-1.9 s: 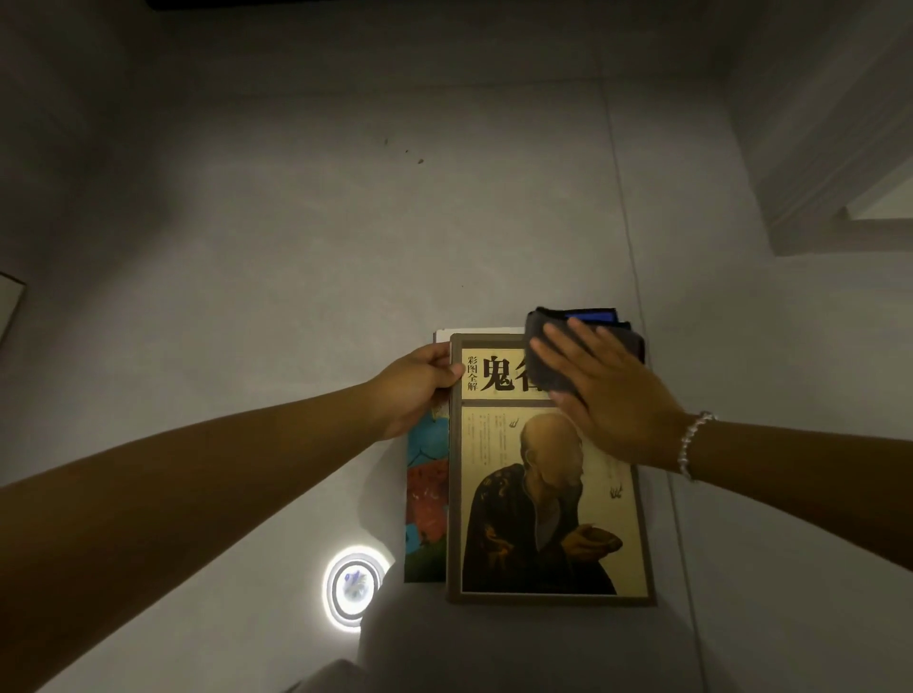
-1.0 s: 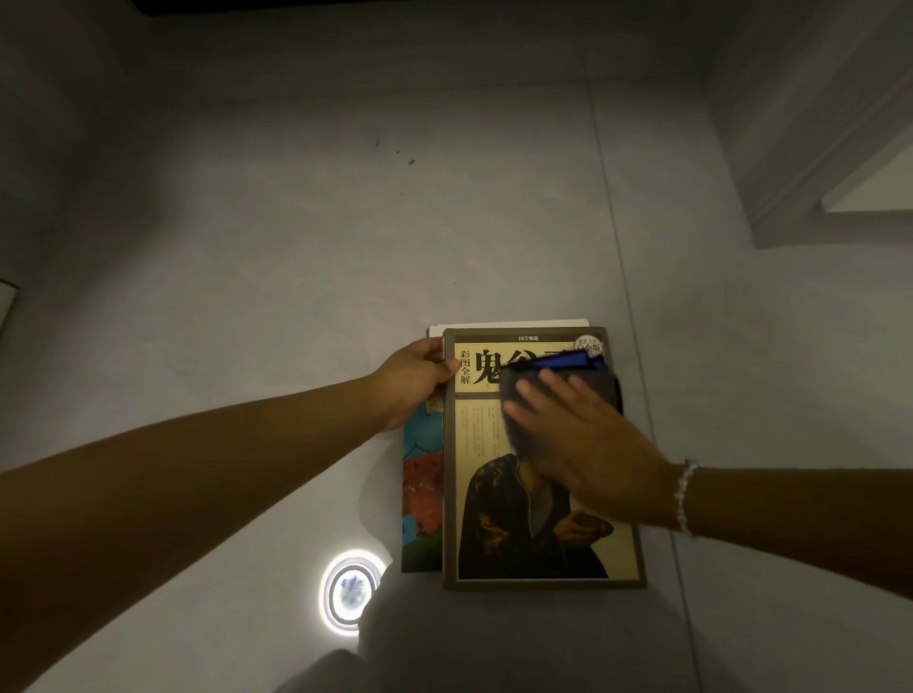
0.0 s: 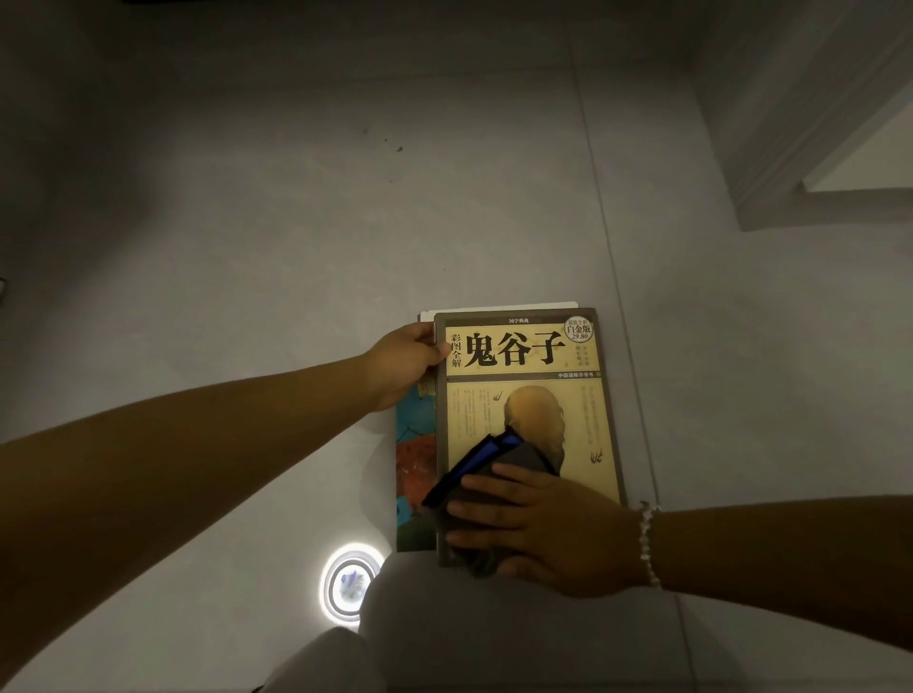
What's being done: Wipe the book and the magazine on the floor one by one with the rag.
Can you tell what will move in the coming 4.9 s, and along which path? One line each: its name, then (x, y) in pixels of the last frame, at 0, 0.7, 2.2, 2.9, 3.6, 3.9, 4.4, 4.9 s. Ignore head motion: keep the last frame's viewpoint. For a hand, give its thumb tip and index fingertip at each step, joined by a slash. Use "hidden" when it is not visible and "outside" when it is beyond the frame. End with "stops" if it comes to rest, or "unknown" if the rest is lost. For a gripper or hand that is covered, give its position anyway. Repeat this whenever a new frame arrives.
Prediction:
brown and cream hardcover book: (528, 434) (531, 435) (582, 409) (581, 412) (505, 427) (501, 442) stops
gray and blue rag: (492, 496) (559, 324) (499, 251) (548, 313) (567, 339) (558, 357) (531, 389) (456, 445)
left hand: (446, 350)/(452, 336) (447, 348)/(456, 337) (465, 258)/(461, 249) (466, 263)/(485, 274) (394, 308)/(406, 338) (390, 336)/(406, 366) (394, 357)/(408, 378) (395, 356)/(411, 376)
right hand: (494, 546)/(459, 519) (535, 353)/(519, 310) (495, 225)/(463, 221) (552, 331)/(512, 286) (575, 348)/(554, 323) (529, 387)/(512, 346) (521, 438)/(495, 405) (462, 519)/(430, 490)

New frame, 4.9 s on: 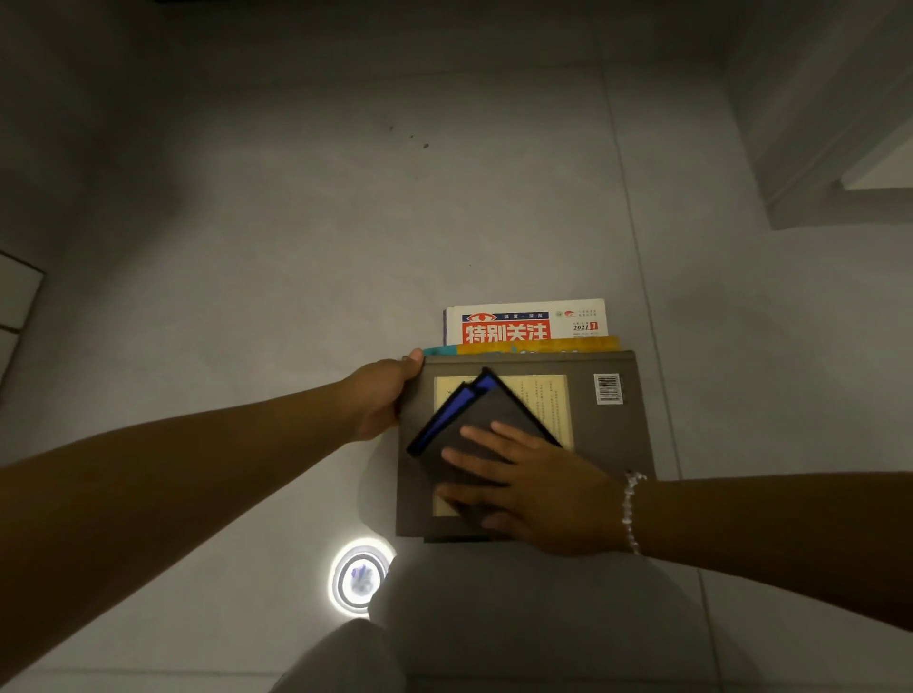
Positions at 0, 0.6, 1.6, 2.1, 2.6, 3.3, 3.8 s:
brown and cream hardcover book: (525, 443) (527, 443) (528, 443) (529, 443) (545, 423) (612, 347) (617, 311)
gray and blue rag: (482, 440) (595, 363) (502, 437) (589, 366) (556, 323) (664, 291) (700, 185)
left hand: (422, 351)/(436, 371) (420, 351)/(434, 372) (417, 351)/(431, 373) (425, 353)/(433, 369) (483, 309)/(473, 314) (542, 287)/(544, 229) (557, 203)/(537, 177)
right hand: (488, 513)/(455, 483) (598, 409)/(555, 368) (514, 497)/(465, 476) (578, 398)/(549, 370) (553, 333)/(536, 368) (640, 245)/(595, 293) (655, 247)/(664, 214)

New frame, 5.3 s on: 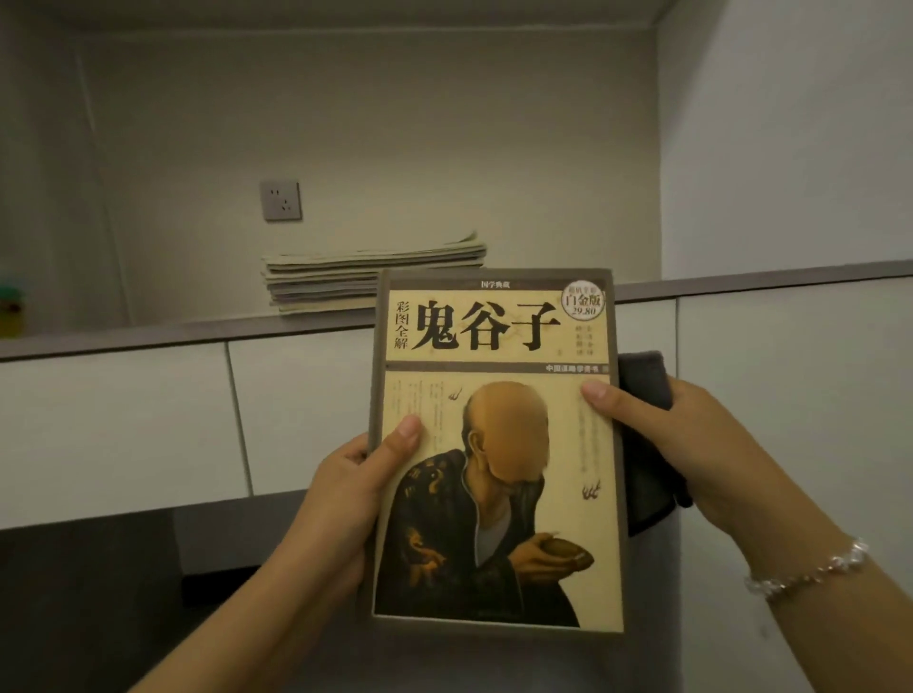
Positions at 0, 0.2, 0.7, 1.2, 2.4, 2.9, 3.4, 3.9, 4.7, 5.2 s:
brown and cream hardcover book: (499, 446) (570, 386) (651, 288) (630, 300) (588, 271) (581, 270) (581, 270) hidden hidden hidden
gray and blue rag: (649, 436) (735, 421) (817, 398) (751, 382) (651, 327) (620, 376) (476, 571) outside outside outside
left hand: (423, 430)/(437, 429) (508, 360)/(508, 371) (607, 272)/(617, 287) (631, 350)/(608, 310) (598, 267)/(592, 287) (571, 311)/(577, 332) (450, 547)/(455, 543) outside outside outside
right hand: (594, 387)/(586, 387) (672, 383)/(658, 371) (776, 315)/(753, 319) (725, 296)/(707, 311) (647, 274)/(641, 300) (614, 328)/(610, 342) (467, 516)/(461, 526) outside outside outside

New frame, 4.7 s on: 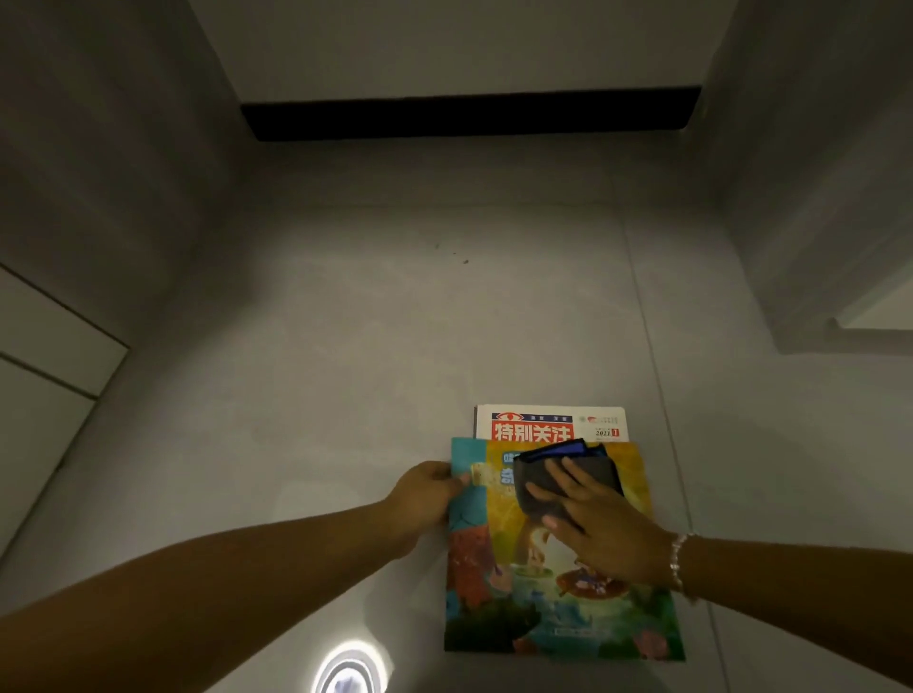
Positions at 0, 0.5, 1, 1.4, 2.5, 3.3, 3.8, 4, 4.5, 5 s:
yellow and teal children's picture book: (555, 543) (570, 530) (575, 528) (573, 526) (560, 488) (538, 479) (547, 468) (562, 457) (570, 424) (544, 455)
gray and blue rag: (565, 479) (522, 466) (541, 461) (556, 489) (573, 462) (621, 457) (586, 434) (530, 442) (599, 373) (662, 408)
left hand: (470, 475)/(472, 474) (480, 504)/(490, 497) (478, 500)/(489, 498) (476, 490)/(486, 487) (477, 459)/(479, 467) (456, 462)/(459, 468) (469, 440)/(471, 450) (488, 403)/(504, 425) (495, 380)/(508, 379) (464, 441)/(459, 427)
right hand: (553, 517)/(523, 469) (494, 488)/(479, 451) (528, 488)/(510, 451) (549, 524)/(536, 502) (572, 501)/(537, 463) (583, 481)/(576, 458) (553, 444)/(550, 419) (517, 408)/(505, 422) (564, 373)/(560, 388) (639, 373)/(623, 380)

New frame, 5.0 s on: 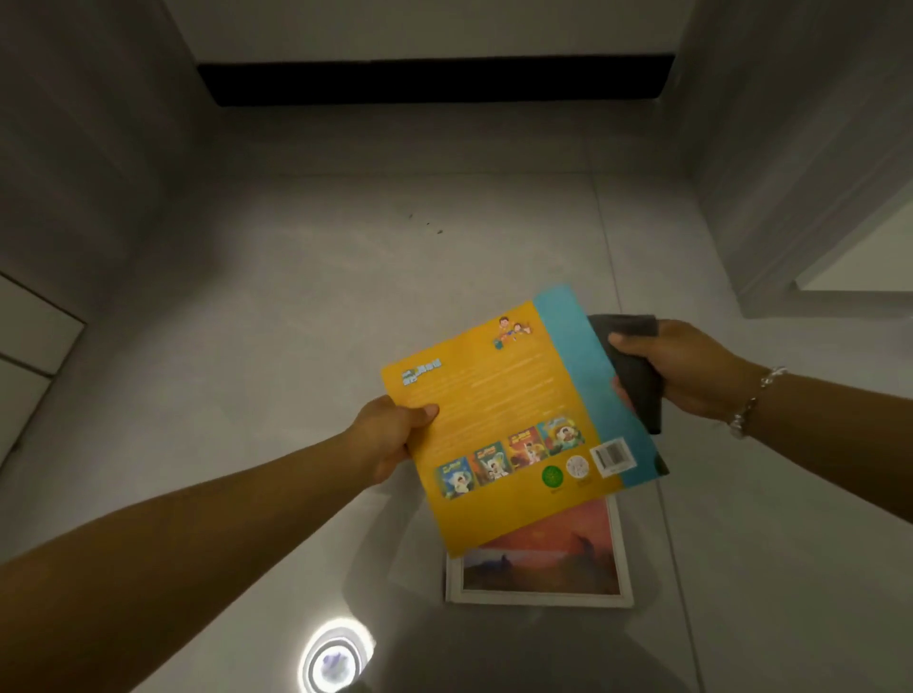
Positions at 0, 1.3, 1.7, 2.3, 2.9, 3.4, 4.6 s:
yellow and teal children's picture book: (516, 414) (533, 472) (536, 472) (532, 468) (533, 465) (518, 452) (517, 448)
gray and blue rag: (631, 366) (520, 397) (572, 375) (568, 416) (570, 425) (573, 397) (595, 459)
left hand: (438, 407)/(434, 394) (441, 437)/(456, 444) (441, 439)/(455, 443) (440, 437)/(453, 442) (439, 433)/(449, 440) (448, 448)/(447, 431) (445, 446)/(443, 431)
right hand: (609, 332)/(593, 340) (492, 423)/(485, 387) (540, 410)/(530, 371) (545, 457)/(532, 429) (556, 475)/(533, 437) (538, 425)/(535, 388) (588, 509)/(558, 462)

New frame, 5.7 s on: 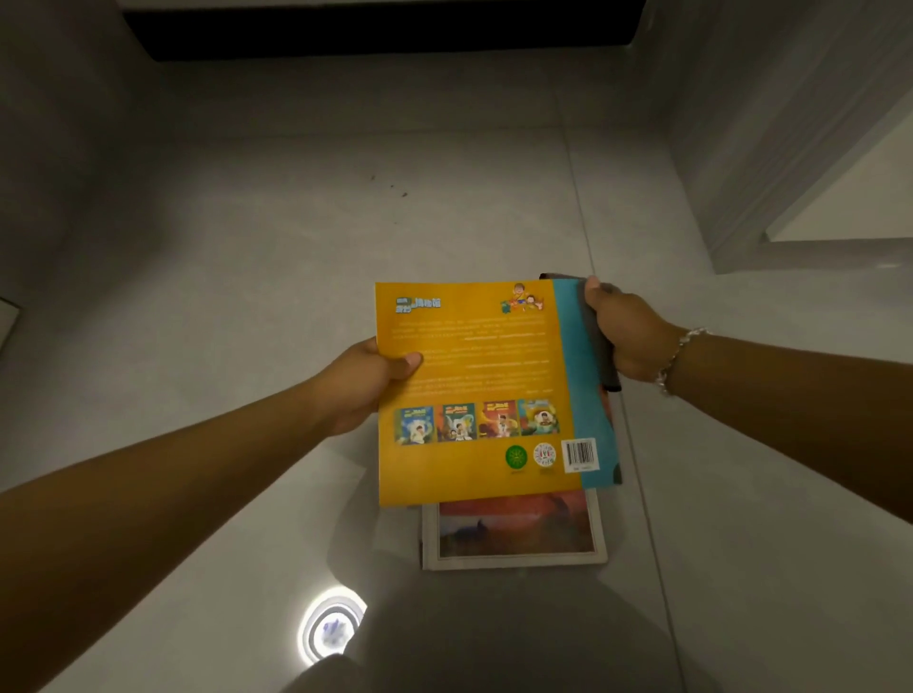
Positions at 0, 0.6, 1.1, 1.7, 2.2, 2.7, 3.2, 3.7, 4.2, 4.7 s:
yellow and teal children's picture book: (494, 390) (444, 366) (444, 366) (447, 366) (490, 280) outside hidden hidden hidden hidden
gray and blue rag: (599, 336) (594, 415) (619, 437) (578, 385) (552, 310) outside hidden hidden hidden hidden
left hand: (420, 355)/(429, 343) (369, 334)/(357, 330) (363, 333)/(346, 330) (399, 315)/(397, 304) (483, 200)/(506, 234) outside unknown
right hand: (585, 277)/(570, 299) (551, 340)/(543, 363) (566, 372)/(572, 394) (564, 317)/(555, 336) (484, 239)/(469, 252) outside unknown

